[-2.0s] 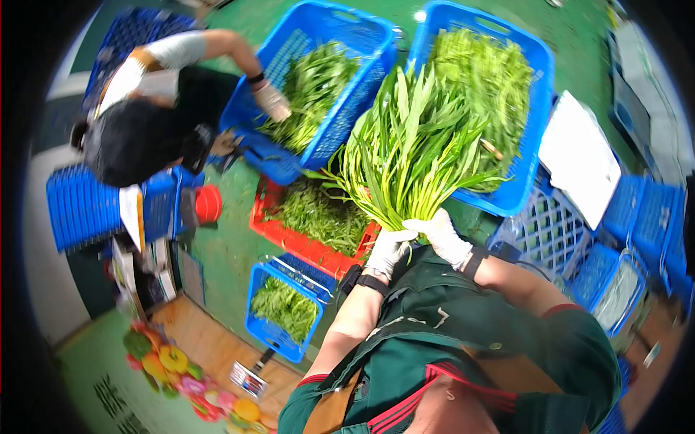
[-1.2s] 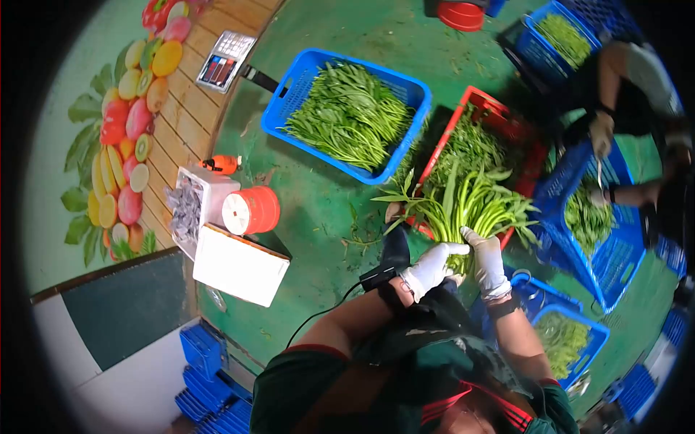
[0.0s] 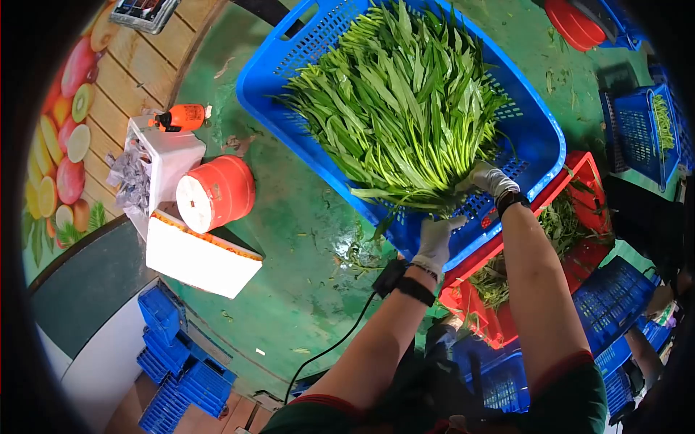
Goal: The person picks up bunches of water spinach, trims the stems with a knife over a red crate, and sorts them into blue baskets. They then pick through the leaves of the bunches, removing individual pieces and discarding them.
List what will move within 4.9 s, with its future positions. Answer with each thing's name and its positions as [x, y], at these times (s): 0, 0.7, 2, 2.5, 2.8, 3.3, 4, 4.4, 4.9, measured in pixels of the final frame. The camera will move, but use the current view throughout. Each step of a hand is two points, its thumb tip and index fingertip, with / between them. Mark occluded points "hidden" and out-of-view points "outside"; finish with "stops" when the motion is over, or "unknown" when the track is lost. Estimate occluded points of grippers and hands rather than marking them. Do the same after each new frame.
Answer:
bunch of water spinach: [407, 125] [406, 106] hidden hidden hidden hidden hidden hidden hidden
bunch of water spinach: hidden hidden hidden hidden [530, 403] [532, 401] [528, 404] [536, 430] outside
left hand: [463, 214]/[457, 207] [417, 156]/[409, 162] outside/[534, 430] [533, 407]/[536, 402] [539, 403]/[549, 397] [542, 408]/[553, 399] [535, 408]/[544, 401] [537, 428]/[543, 430] outside
right hand: [457, 189]/[462, 177] [430, 164]/[448, 125] [509, 432]/[508, 430] [535, 410]/[528, 410] [536, 406]/[529, 408] [534, 404]/[531, 405] [533, 409]/[534, 406] [520, 430]/[522, 428] outside

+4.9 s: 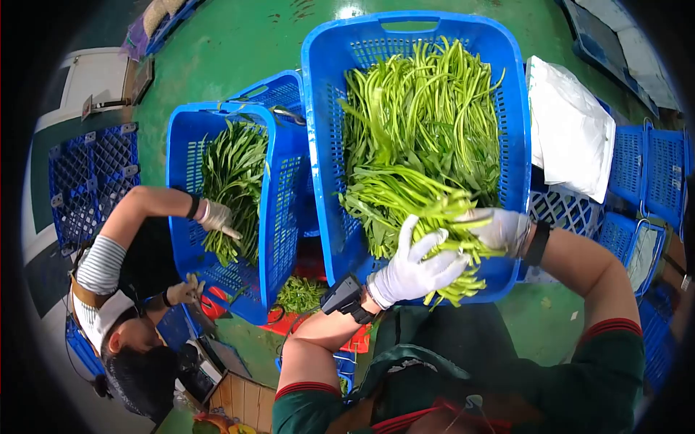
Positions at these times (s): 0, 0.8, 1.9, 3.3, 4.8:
bunch of water spinach: [418, 212] [417, 264] [424, 278] [407, 307] [457, 230]
left hand: [447, 269]/[462, 261] [440, 350]/[462, 338] [422, 287]/[423, 281] [410, 328]/[408, 304] [460, 277]/[459, 258]
right hand: [453, 221]/[432, 224] [455, 279]/[437, 264] [435, 274]/[423, 267] [415, 323]/[402, 302] [455, 278]/[448, 252]

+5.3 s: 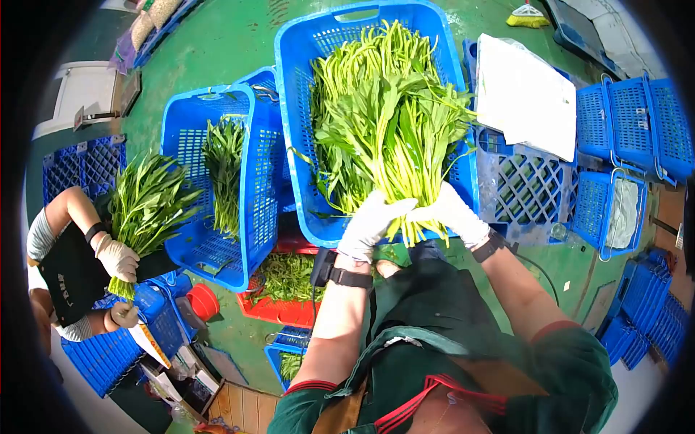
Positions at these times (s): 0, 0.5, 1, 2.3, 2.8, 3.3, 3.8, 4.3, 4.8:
bunch of water spinach: [404, 152] [361, 181] [352, 192] [401, 152] [321, 162] [269, 256] [235, 301] [238, 341] [254, 369]
curved knife with wooden handle: [419, 169] [419, 169] [419, 169] [419, 169] [419, 169] [409, 168] [401, 167] [319, 264] [274, 355]
left hand: [414, 205]/[418, 190] [372, 222]/[368, 203] [371, 220]/[368, 170] [426, 193]/[423, 167] [351, 217]/[339, 170] [275, 279]/[281, 242] [238, 323]/[231, 295] [234, 350]/[227, 333] [251, 378]/[245, 365]
right hand: [409, 216]/[407, 175] [406, 255]/[389, 225] [398, 233]/[372, 198] [408, 214]/[417, 175] [355, 248]/[361, 167] [334, 179]/[334, 173] [421, 163]/[422, 162] [328, 286]/[317, 271] [282, 357]/[269, 357]

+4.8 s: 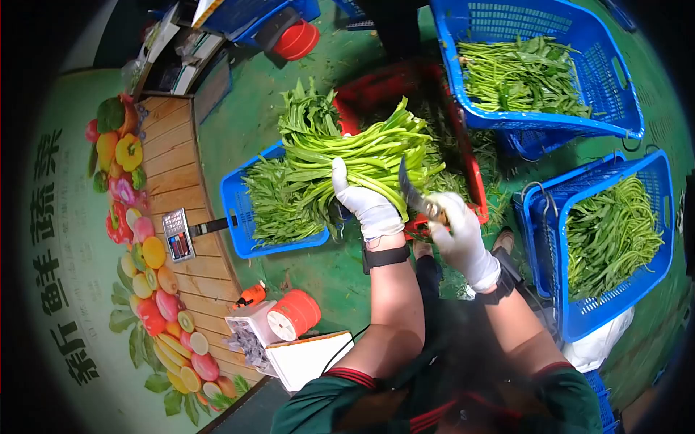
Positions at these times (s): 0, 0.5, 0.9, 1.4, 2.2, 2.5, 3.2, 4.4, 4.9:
bunch of water spinach: [353, 157] [318, 167] [311, 170] [310, 170] [324, 165] [327, 158] [326, 157] [374, 178] [401, 295]
curved knife with wooden handle: [419, 199] [378, 182] [402, 212] [378, 168] [404, 220] [403, 213] [382, 181] hidden hidden
left hand: [333, 157]/[343, 134] [300, 172]/[312, 150] [298, 178]/[307, 157] [304, 181]/[313, 157] [316, 174]/[329, 153] [314, 173]/[326, 152] [311, 166]/[320, 149] [376, 212]/[382, 181] [425, 347]/[441, 298]
right hand: [434, 220]/[430, 196] [380, 201]/[378, 182] [395, 221]/[394, 213] [372, 187]/[373, 183] [392, 243]/[392, 229] [396, 241]/[395, 225] [379, 190]/[383, 180] [588, 231]/[602, 222] [439, 389]/[411, 289]

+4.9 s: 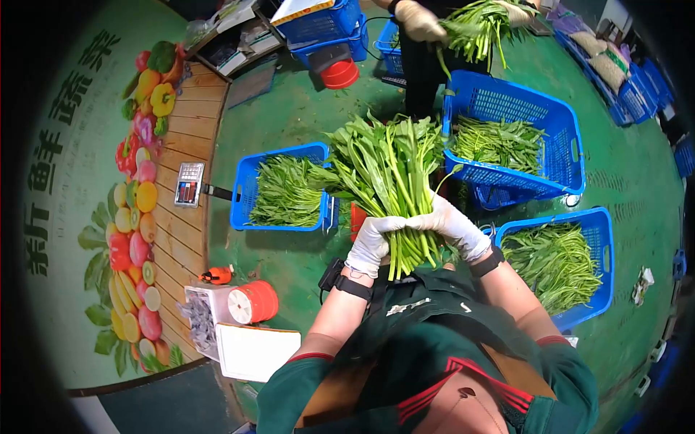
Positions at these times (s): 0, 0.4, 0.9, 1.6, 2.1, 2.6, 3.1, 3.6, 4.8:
bunch of water spinach: [396, 184] [401, 199] [386, 205] [517, 303] [514, 300] [507, 297] [512, 297] [508, 294] [505, 293]
left hand: [400, 222]/[410, 203] [391, 205]/[411, 199] [381, 208]/[392, 204] [501, 312]/[506, 306] [490, 317]/[497, 307] [485, 313]/[490, 307] [483, 312]/[487, 308] [484, 311]/[488, 308] [479, 305]/[483, 304]
right hand: [408, 223]/[399, 188] [416, 215]/[407, 202] [386, 208]/[384, 201] [506, 307]/[508, 303] [501, 306]/[500, 301] [490, 302]/[490, 296] [499, 307]/[488, 310] [513, 310]/[510, 313] [491, 299]/[491, 307]

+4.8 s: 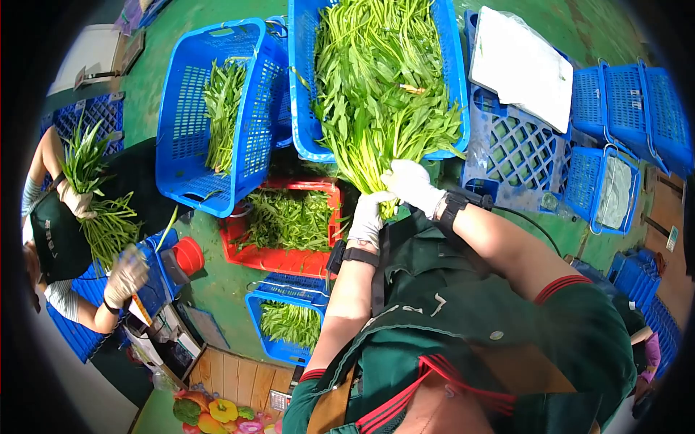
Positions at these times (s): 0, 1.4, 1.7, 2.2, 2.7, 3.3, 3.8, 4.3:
left hand: [389, 195]/[391, 182] [380, 190]/[385, 182] [377, 190]/[383, 181] [375, 188]/[379, 179] [380, 187]/[386, 182] stops
right hand: [382, 180]/[394, 176] [454, 159]/[455, 160] [466, 162]/[467, 163] [448, 183]/[458, 182] [471, 156]/[464, 151] [433, 164]/[436, 157] [455, 136]/[450, 143] [404, 174]/[407, 172]

